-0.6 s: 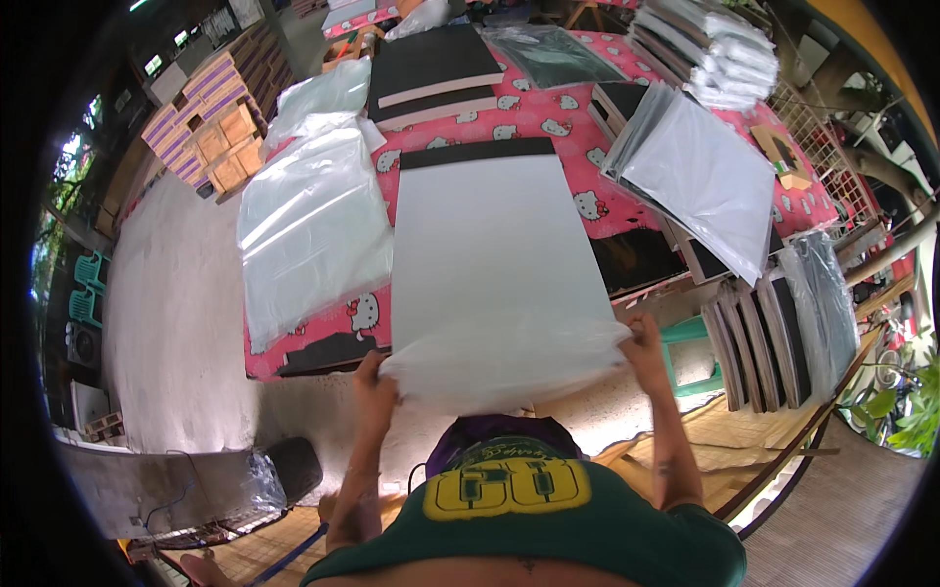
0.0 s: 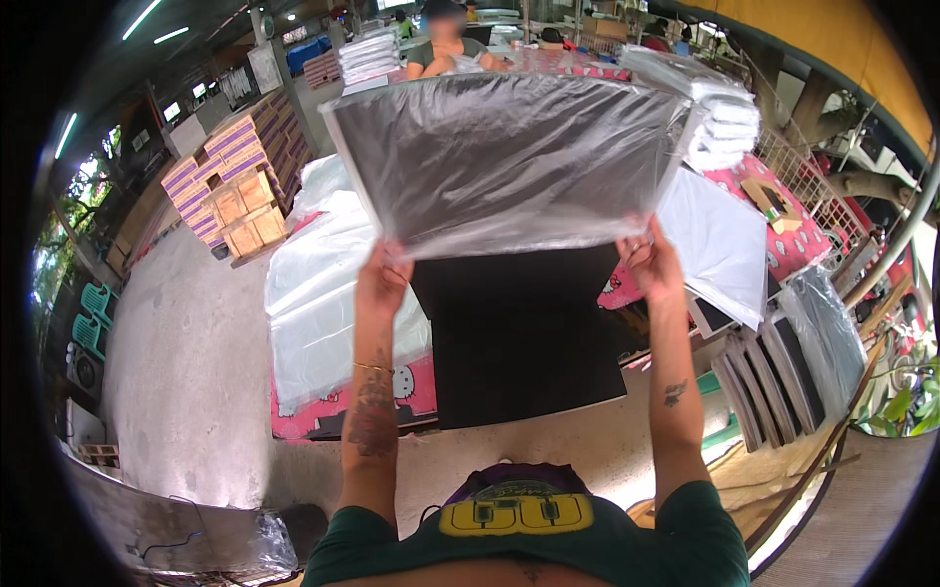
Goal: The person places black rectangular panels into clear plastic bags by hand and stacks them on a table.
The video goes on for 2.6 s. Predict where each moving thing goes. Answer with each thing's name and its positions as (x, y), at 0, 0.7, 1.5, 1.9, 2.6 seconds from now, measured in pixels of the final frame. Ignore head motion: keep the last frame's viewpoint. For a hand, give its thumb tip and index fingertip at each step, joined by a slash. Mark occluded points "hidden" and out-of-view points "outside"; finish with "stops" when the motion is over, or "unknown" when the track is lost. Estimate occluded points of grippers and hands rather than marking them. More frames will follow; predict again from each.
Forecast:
black panel in clear plastic bag: (511, 164) (603, 177) (690, 235) (680, 229) (680, 229)
empty clear plastic bag: hidden hidden hidden (340, 305) (415, 351)
left hand: (378, 245)/(383, 239) (517, 245)/(516, 243) (566, 260)/(560, 254) (358, 355)/(354, 357) (260, 356)/(259, 355)
right hand: (655, 218)/(645, 209) (680, 259)/(677, 261) (745, 285)/(757, 281) (648, 263)/(649, 255) (605, 298)/(586, 297)

